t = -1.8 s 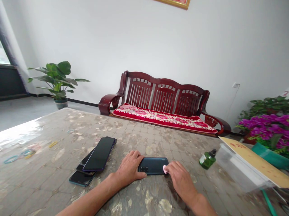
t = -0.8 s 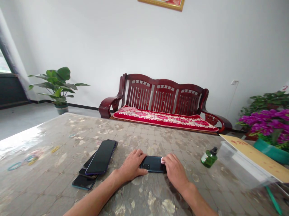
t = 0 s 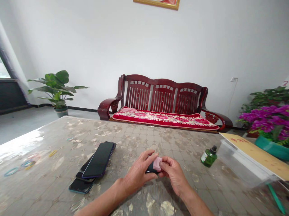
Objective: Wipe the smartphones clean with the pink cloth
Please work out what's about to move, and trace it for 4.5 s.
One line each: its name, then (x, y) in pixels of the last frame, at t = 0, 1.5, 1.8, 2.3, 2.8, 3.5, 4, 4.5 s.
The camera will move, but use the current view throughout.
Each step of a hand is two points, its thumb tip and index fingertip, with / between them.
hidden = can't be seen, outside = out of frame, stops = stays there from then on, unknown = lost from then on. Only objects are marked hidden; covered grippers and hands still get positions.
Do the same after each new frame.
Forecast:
pink cloth: (158, 164) (162, 158) (166, 156) (179, 156) (181, 157) (182, 158) (185, 161) (184, 160)
green spray bottle: (209, 157) (209, 157) (203, 159) (192, 171) stops
left hand: (155, 174)/(159, 155) (161, 145)/(164, 143) (163, 144)/(168, 142) (177, 143)/(177, 138) (179, 145)/(182, 143) stops
right hand: (159, 162)/(158, 162) (205, 152)/(213, 146) (200, 159)/(202, 153) (200, 164)/(194, 152) (192, 147)/(184, 146) (190, 148)/(184, 149) (191, 152)/(185, 149) (191, 152)/(185, 150)

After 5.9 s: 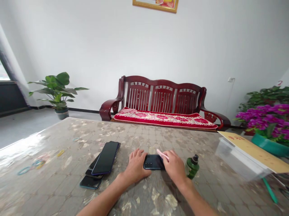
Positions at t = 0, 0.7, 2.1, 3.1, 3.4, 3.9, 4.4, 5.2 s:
pink cloth: (163, 155) (156, 159) (158, 164) (156, 158) (156, 159) (163, 159) (151, 162) (158, 158)
right hand: (166, 156)/(162, 157) (158, 164)/(154, 167) unknown

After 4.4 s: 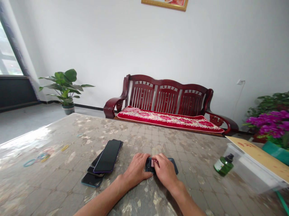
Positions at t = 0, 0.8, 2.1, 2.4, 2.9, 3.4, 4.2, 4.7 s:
dark blue smartphone: (161, 166) (159, 166) (159, 163) (160, 163) (158, 159) (160, 158) (159, 161) (157, 161)
pink cloth: (154, 163) (161, 159) (173, 164) (160, 167) (168, 157) (176, 155) (158, 166) (162, 159)
left hand: (150, 173)/(151, 161) (151, 174)/(152, 160) (152, 173)/(151, 163) (153, 172)/(153, 163) (152, 163)/(151, 161) (152, 163)/(151, 159) (150, 171)/(152, 159) (150, 170)/(151, 160)
right hand: (157, 160)/(153, 162) (164, 158)/(160, 158) (175, 164)/(170, 164) (164, 166)/(160, 167) (169, 158)/(166, 159) (177, 155)/(174, 154) (162, 164)/(157, 166) (164, 158)/(160, 159)

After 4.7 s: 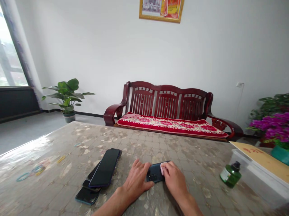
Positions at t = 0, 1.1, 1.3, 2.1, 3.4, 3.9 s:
dark blue smartphone: (158, 172) (157, 169) (155, 168) (173, 180) (162, 173) (162, 171)
pink cloth: (163, 169) (164, 170) (164, 168) (178, 161) (176, 170) (176, 171)
left hand: (151, 182)/(151, 171) (150, 181)/(148, 171) (150, 182)/(147, 171) (163, 184)/(173, 165) (148, 185)/(156, 171) (151, 184)/(156, 172)
right hand: (165, 168)/(161, 169) (167, 168)/(162, 169) (166, 167)/(161, 167) (179, 159)/(179, 159) (178, 169)/(174, 170) (177, 169)/(173, 171)

